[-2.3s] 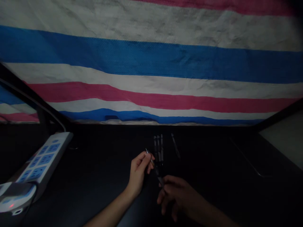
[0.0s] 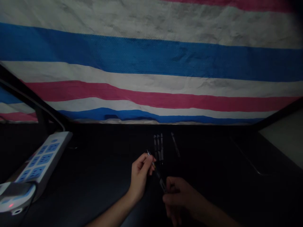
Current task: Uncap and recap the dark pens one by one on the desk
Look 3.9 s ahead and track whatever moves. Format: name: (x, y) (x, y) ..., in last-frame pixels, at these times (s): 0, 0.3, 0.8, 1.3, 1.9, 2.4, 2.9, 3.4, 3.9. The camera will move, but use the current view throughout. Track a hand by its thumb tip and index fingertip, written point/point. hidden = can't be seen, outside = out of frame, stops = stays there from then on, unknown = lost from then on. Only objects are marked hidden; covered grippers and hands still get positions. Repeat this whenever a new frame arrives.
dark pen with grey grip: (158, 174) (158, 173) (157, 170) (157, 170) (157, 170) (160, 167) (154, 160) (155, 164) (153, 162)
left hand: (153, 155)/(156, 163) (152, 154)/(155, 162) (148, 154)/(152, 159) (148, 154)/(153, 160) (150, 156)/(154, 161) (159, 159)/(158, 155) (152, 152)/(146, 138) (154, 153)/(150, 142) (153, 151)/(149, 140)
right hand: (162, 197)/(166, 192) (164, 189)/(166, 190) (163, 182)/(163, 189) (166, 176)/(164, 190) (164, 182)/(164, 197) (167, 178)/(164, 191) (169, 171)/(163, 172) (169, 171)/(165, 174) (168, 173)/(164, 175)

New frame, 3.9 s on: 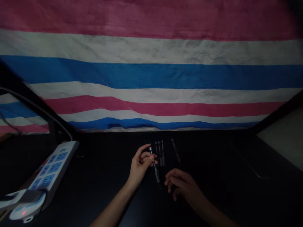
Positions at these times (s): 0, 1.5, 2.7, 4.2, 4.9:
dark pen with grey grip: (155, 166) (155, 157) stops
dark pen with grey grip: (176, 151) (179, 157) (165, 187) (161, 185) (161, 184)
left hand: (154, 156)/(150, 146) (150, 162)/(154, 152) (149, 185)/(152, 183) (148, 184)/(149, 181) (147, 182)/(149, 180)
right hand: (169, 177)/(166, 179) (186, 166)/(175, 161) (179, 182)/(177, 195) (180, 183)/(178, 197) (179, 185)/(178, 190)

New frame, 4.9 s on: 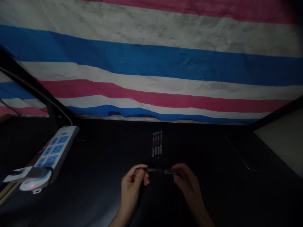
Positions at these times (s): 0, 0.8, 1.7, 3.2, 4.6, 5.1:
dark pen with grey grip: (157, 171) (158, 171) (157, 170) (156, 174) (149, 154) (148, 146)
left hand: (145, 168)/(147, 166) (145, 169)/(147, 167) (141, 166)/(143, 165) (143, 167)/(145, 167) (148, 136)/(144, 127) (148, 134)/(146, 126)
right hand: (174, 173)/(173, 176) (175, 170)/(175, 178) (185, 171)/(186, 173) (172, 176)/(168, 181) (182, 156)/(176, 153) (167, 143)/(166, 141)

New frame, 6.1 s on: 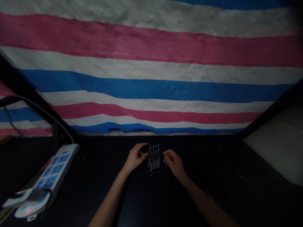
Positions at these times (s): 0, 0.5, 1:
left hand: (148, 154)/(149, 145) (156, 176)/(160, 157) (161, 170)/(163, 158)

